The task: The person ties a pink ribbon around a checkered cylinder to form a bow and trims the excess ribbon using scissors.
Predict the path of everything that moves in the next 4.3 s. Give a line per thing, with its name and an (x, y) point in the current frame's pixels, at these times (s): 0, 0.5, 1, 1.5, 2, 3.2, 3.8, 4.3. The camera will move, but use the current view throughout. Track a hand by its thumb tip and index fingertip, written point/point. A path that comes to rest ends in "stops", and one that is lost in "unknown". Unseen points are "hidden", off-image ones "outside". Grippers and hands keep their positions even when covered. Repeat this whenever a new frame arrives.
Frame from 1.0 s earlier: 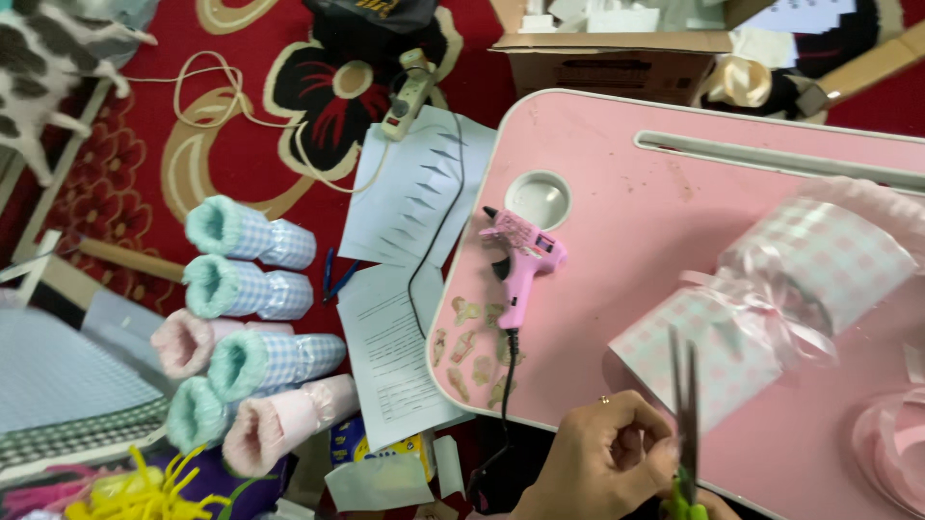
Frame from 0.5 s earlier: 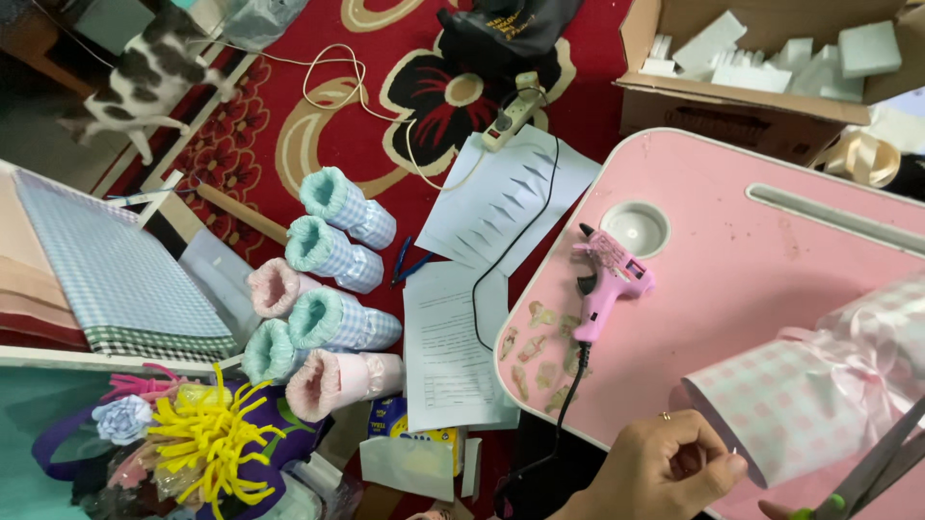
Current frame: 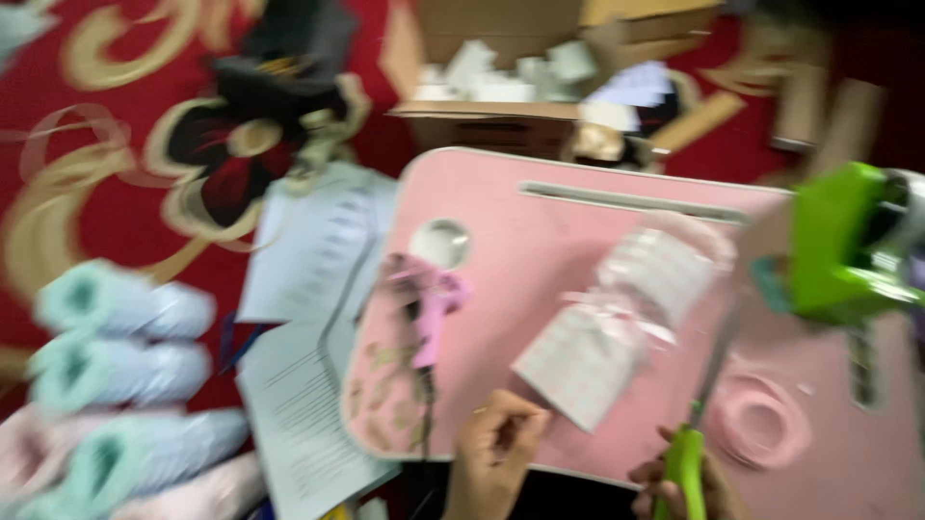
pink checkered cylinder with bow: (622, 321) (622, 321) (622, 321) (622, 321) (622, 321) (653, 315) (790, 337) (911, 331)
small pink ribbon scrap: (562, 410) (561, 402) (627, 430) (748, 382) hidden hidden hidden hidden
left hand: (544, 427)/(543, 435) (553, 414)/(552, 411) (619, 434)/(615, 416) (599, 380)/(613, 363) (573, 268)/(580, 285) (605, 394)/(623, 338) (687, 380)/(691, 300) (718, 332)/(706, 266)
right hand: (664, 495)/(668, 440) (691, 489)/(707, 449) (673, 461)/(654, 426) (759, 397)/(756, 392) (816, 380)/(798, 342) (741, 400)/(732, 307) (704, 409)/(711, 351) (795, 396)/(836, 350)

